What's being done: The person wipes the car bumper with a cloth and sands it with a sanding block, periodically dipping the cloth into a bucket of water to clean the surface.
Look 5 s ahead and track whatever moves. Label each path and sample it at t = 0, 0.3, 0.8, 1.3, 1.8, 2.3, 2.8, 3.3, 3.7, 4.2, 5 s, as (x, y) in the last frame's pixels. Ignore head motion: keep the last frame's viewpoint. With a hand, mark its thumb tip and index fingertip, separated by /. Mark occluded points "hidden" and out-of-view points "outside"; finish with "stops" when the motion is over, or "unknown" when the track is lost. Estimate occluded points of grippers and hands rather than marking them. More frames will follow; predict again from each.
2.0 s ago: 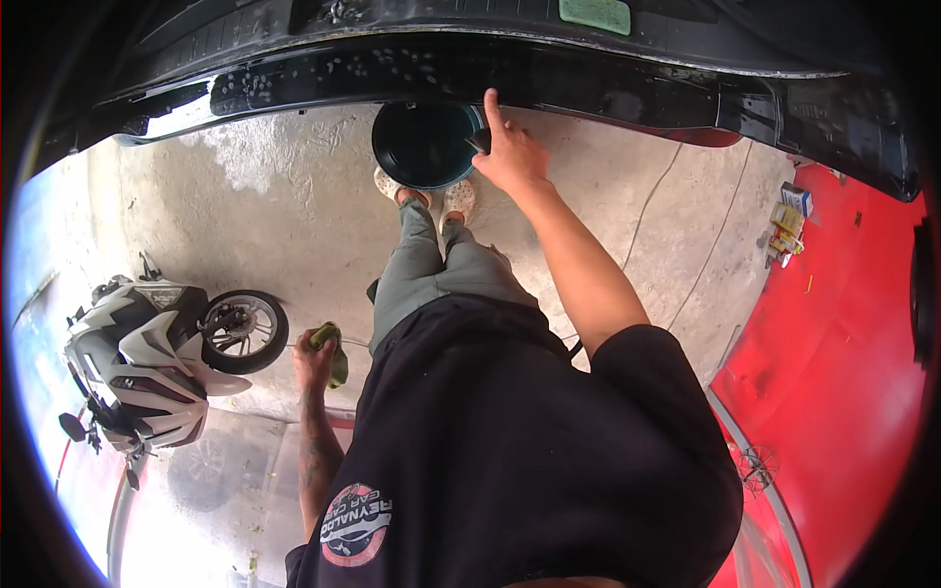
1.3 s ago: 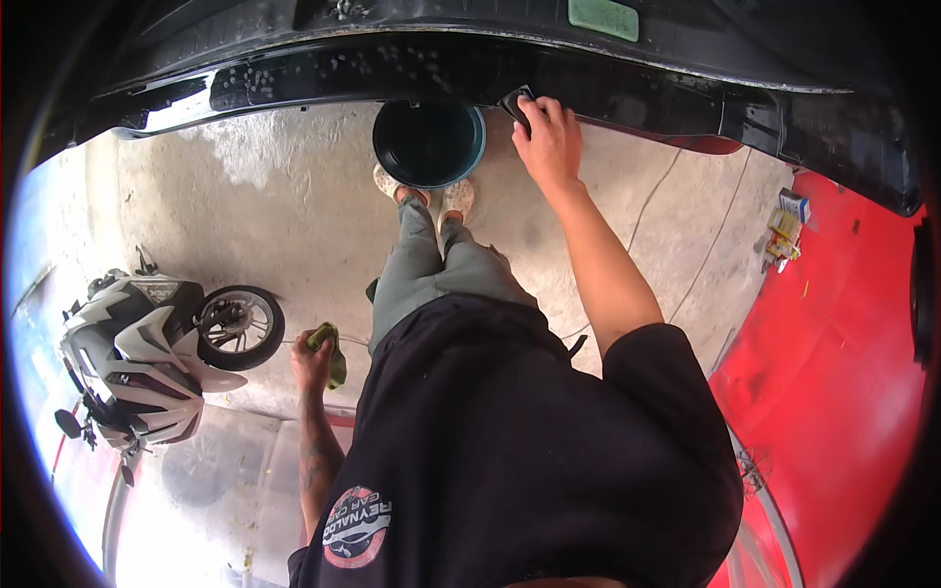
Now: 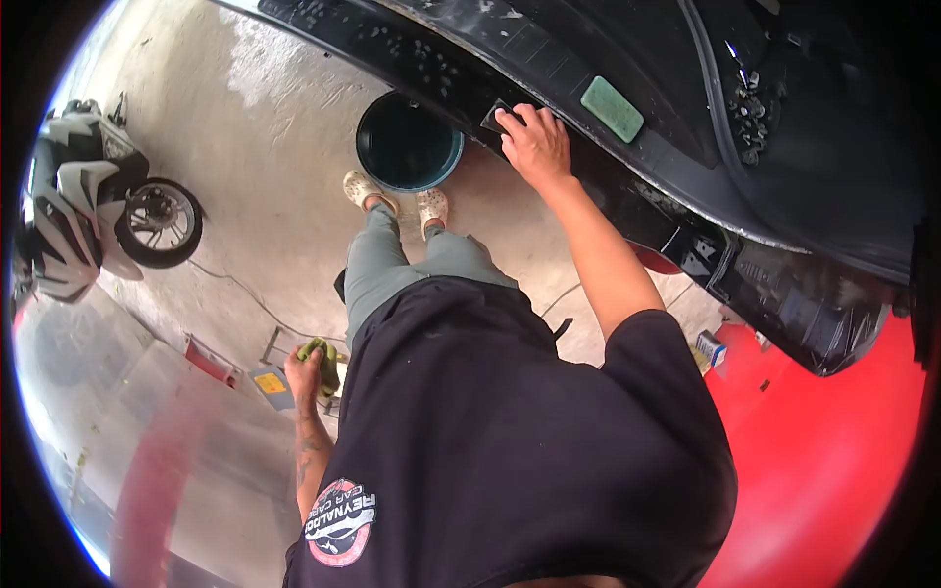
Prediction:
black sanding block: (500, 119) (503, 131) (494, 125) (511, 145) (513, 146) (490, 133) (493, 136) (509, 185) (487, 159) (479, 147) (482, 149)
olive green cloth: (322, 363) (341, 380) (334, 369) (341, 378) (338, 379) (343, 381) (337, 376) (300, 360) (188, 257) (167, 196) (166, 185)
left hand: (318, 348)/(312, 344) (335, 370)/(328, 366) (327, 359)/(320, 356) (335, 366)/(327, 362) (333, 368)/(324, 364) (337, 368)/(328, 364) (332, 363)/(324, 359) (302, 354)/(297, 350) (194, 242)/(189, 234) (171, 180)/(171, 173) (174, 167)/(174, 159)
right hand: (510, 137)/(502, 116) (514, 148)/(504, 124) (506, 143)/(496, 122) (521, 159)/(510, 139) (526, 156)/(507, 140) (506, 151)/(491, 129) (496, 155)/(493, 135) (499, 197)/(517, 174) (475, 162)/(505, 154) (467, 149)/(493, 146) (470, 149)/(494, 147)

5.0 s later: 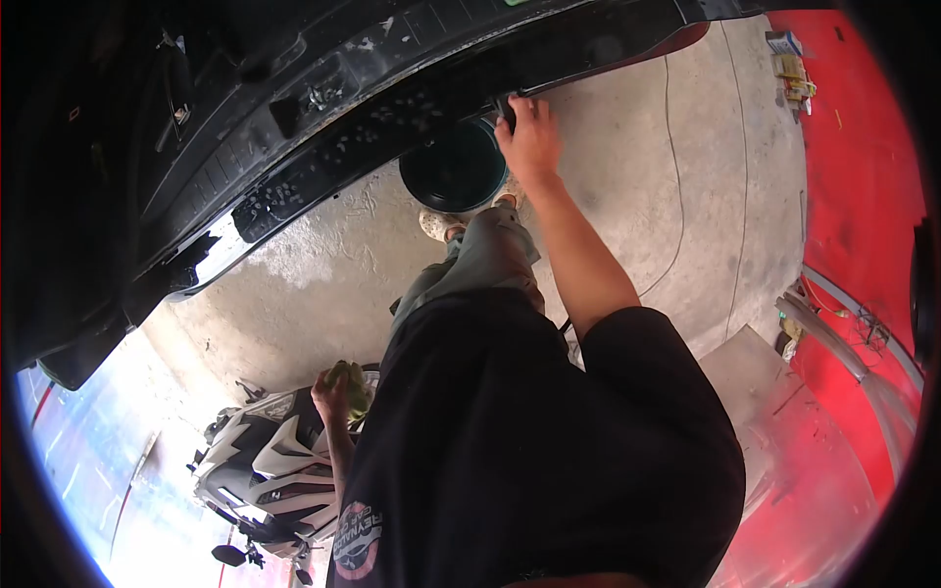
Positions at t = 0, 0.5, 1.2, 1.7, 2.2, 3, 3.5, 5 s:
black sanding block: (507, 112) (512, 96) (508, 95) (501, 109) (494, 139) (491, 147) (512, 103) (503, 113)
right hand: (501, 122)/(511, 100) (506, 109)/(515, 89) (502, 106)/(511, 84) (494, 116)/(506, 94) (490, 155)/(503, 112) (489, 162)/(495, 101) (509, 114)/(515, 93) (500, 123)/(507, 104)

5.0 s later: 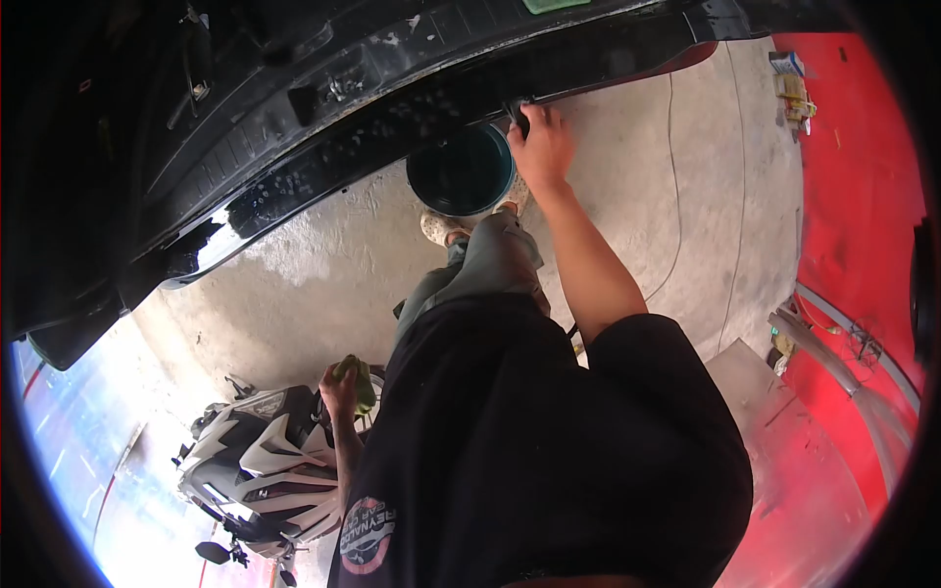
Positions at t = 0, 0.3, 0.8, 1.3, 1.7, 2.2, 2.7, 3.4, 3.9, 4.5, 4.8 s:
black sanding block: (519, 118) (525, 108) (517, 120) (528, 109) (530, 105) (532, 105) (531, 115) (530, 108) (529, 142) (506, 151) (531, 141)
right hand: (515, 127)/(524, 109) (521, 117)/(529, 97) (509, 126)/(522, 108) (515, 116)/(530, 99) (520, 115)/(532, 98) (531, 114)/(535, 95) (531, 127)/(534, 107) (529, 121)/(534, 103) (525, 155)/(541, 98) (503, 163)/(511, 98) (527, 154)/(527, 98)

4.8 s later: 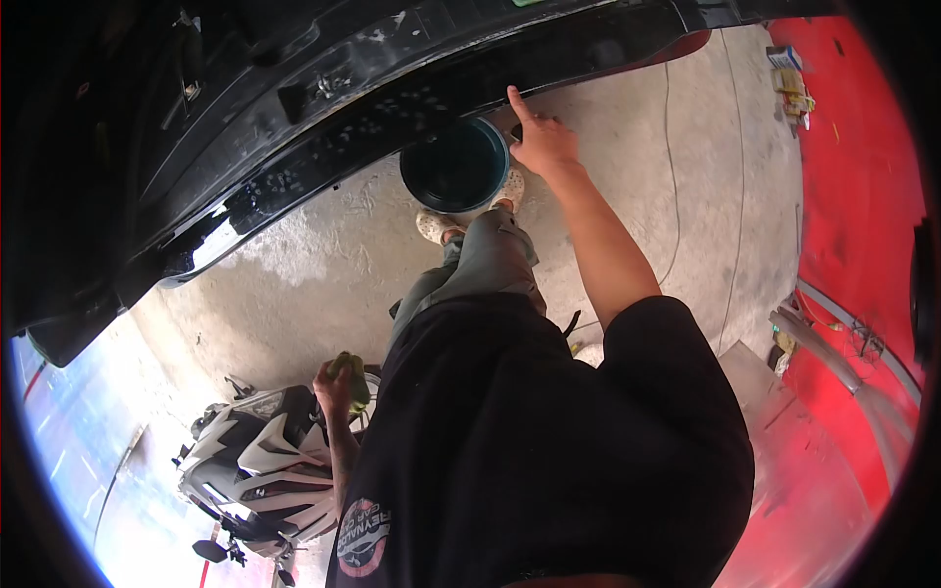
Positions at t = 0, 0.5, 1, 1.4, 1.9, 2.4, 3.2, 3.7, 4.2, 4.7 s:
black sanding block: (519, 134) (520, 109) (515, 93) (512, 95) (506, 109) (510, 96) (514, 97) (509, 107) (511, 128) (499, 134)
right hand: (515, 147)/(515, 91) (518, 120)/(521, 93) (514, 106)/(515, 82) (511, 110)/(511, 86) (503, 118)/(508, 95) (504, 105)/(514, 82) (514, 112)/(517, 89) (507, 114)/(512, 91) (504, 140)/(526, 84) (489, 145)/(514, 84)

